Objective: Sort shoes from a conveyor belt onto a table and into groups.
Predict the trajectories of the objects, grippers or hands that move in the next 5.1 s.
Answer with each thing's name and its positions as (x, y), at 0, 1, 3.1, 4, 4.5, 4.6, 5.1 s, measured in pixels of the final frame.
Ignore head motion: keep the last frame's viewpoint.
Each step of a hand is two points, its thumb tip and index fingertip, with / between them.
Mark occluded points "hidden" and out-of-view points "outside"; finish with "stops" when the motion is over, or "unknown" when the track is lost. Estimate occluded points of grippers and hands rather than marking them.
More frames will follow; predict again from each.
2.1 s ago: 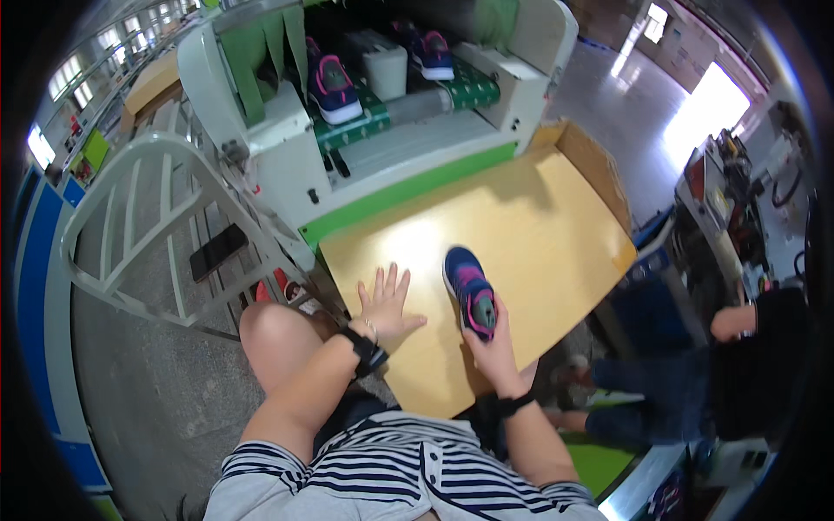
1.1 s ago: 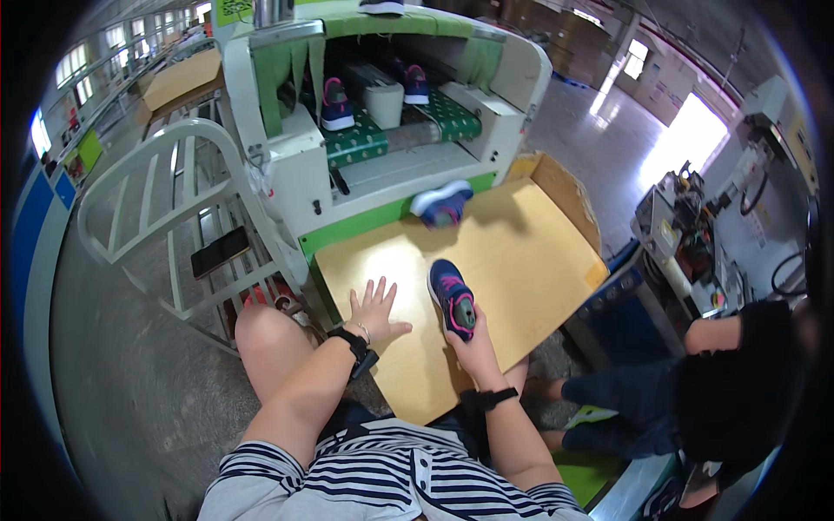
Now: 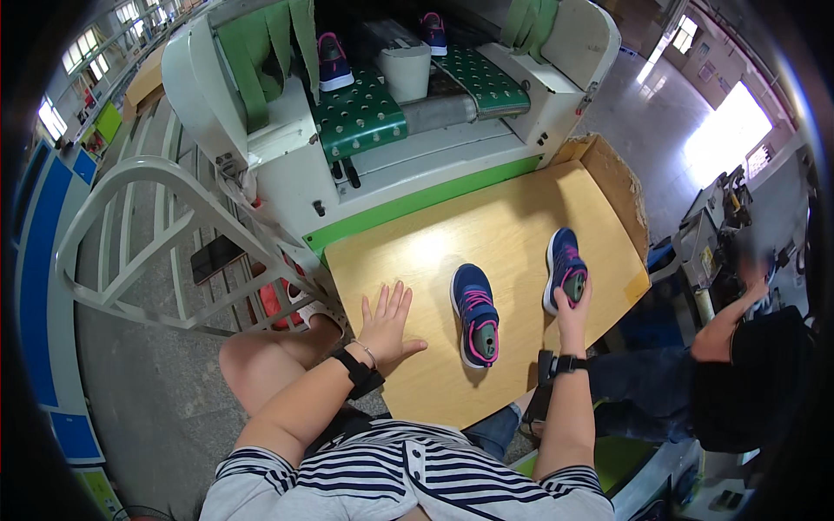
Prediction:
navy sneaker with pink laces: (566, 270) (490, 309) (491, 306) (477, 331) stops
left hand: (424, 345)/(406, 291) (421, 348)/(401, 293) (406, 313)/(400, 286) (448, 366)/(451, 330) (444, 371)/(447, 331) stops
right hand: (557, 291)/(585, 272) (482, 342)/(514, 313) (487, 338)/(516, 309) (475, 348)/(496, 321) (470, 352)/(491, 324) stops

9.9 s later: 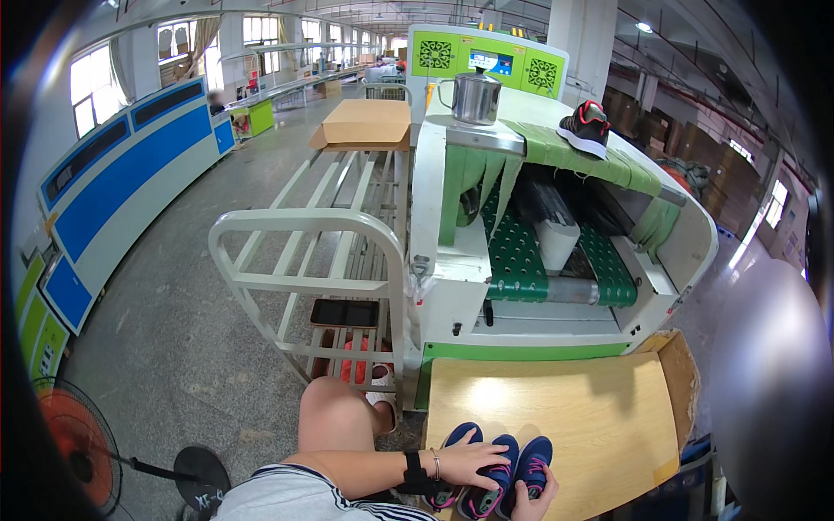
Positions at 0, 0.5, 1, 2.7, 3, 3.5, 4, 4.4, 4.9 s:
navy sneaker with pink laces: (532, 472) (537, 466) (537, 469) (581, 446) (638, 261) (612, 247) stops
navy sneaker with pink laces: hidden (637, 371) (637, 371) (562, 383) (543, 247) (534, 240) stops
navy sneaker with pink laces: hidden hidden hidden hidden hidden (651, 366) (651, 366) (642, 398) (580, 420)
right hand: (519, 485)/(545, 468) (517, 483)/(543, 467) (515, 485)/(542, 471) (574, 467)/(597, 456) (628, 280)/(654, 263) (501, 490)/(514, 465) (591, 398)/(613, 377) (622, 409)/(645, 425) (547, 446)/(574, 435)

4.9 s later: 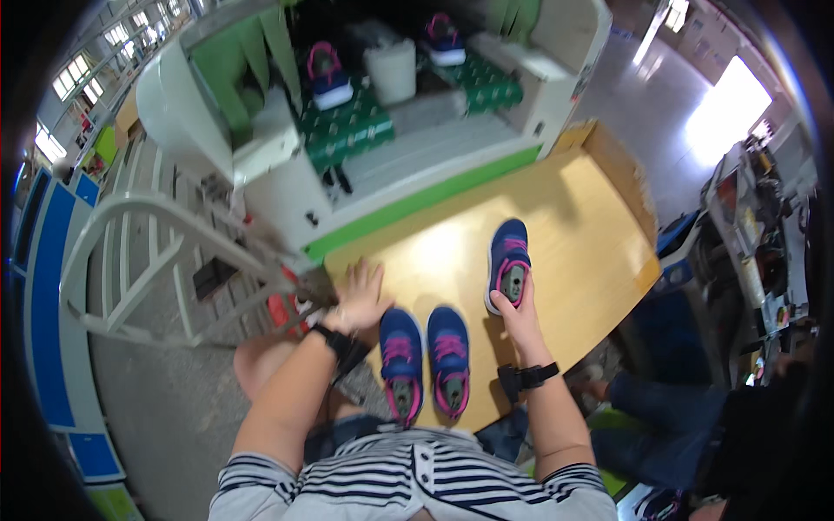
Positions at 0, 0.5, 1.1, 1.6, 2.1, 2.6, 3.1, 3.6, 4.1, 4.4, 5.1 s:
navy sneaker with pink laces: (450, 361) (445, 383) (448, 355) (496, 50) (438, 36) stops
navy sneaker with pink laces: (508, 264) (472, 278) (345, 98) (318, 74) stops
navy sneaker with pink laces: hidden hidden hidden hidden (544, 183) (525, 205) (527, 319) (455, 355) (449, 359) (458, 357) (446, 356)
left hand: (394, 302)/(376, 267) (488, 290)/(477, 239) (379, 95)/(314, 77) (393, 286)/(379, 255) (384, 286)/(371, 254) (382, 290)/(370, 258) (385, 284)/(374, 253) (385, 282)/(373, 252) unknown
right hand: (495, 294)/(522, 269) (438, 403)/(460, 348) (446, 388)/(472, 339) (501, 71)/(529, 38) (400, 336)/(397, 302) (533, 239)/(554, 208) (588, 315)/(601, 291) (456, 354)/(442, 353) (483, 337)/(447, 347) (485, 338)/(452, 345) (467, 337)/(441, 344)

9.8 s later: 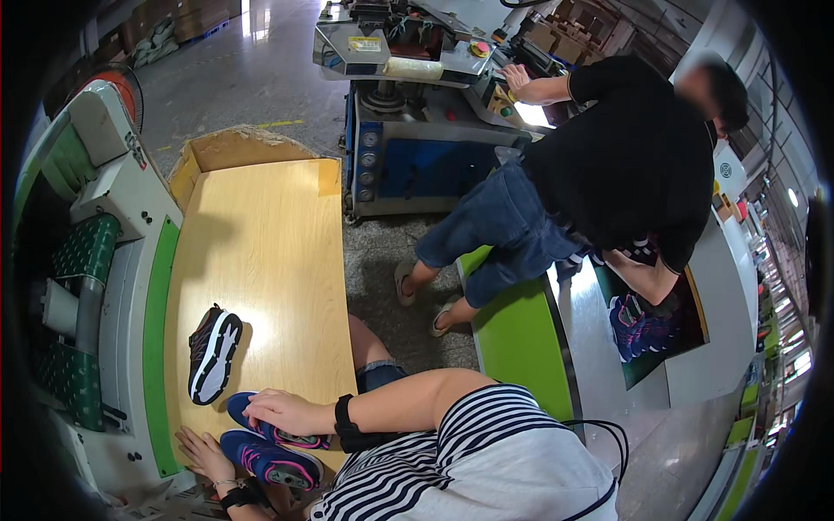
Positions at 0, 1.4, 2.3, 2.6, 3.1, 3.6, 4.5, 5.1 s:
black sneaker with red laces: (214, 354) (281, 366) (276, 363) (276, 361) (271, 349) hidden hidden hidden
navy sneaker with pink laces: hidden hidden hidden hidden hidden hidden (185, 316) (201, 372)
right hand: (251, 410)/(258, 422) (323, 377)/(305, 334) (308, 375)/(295, 334) (309, 374)/(297, 334) (298, 356)/(282, 309) unknown

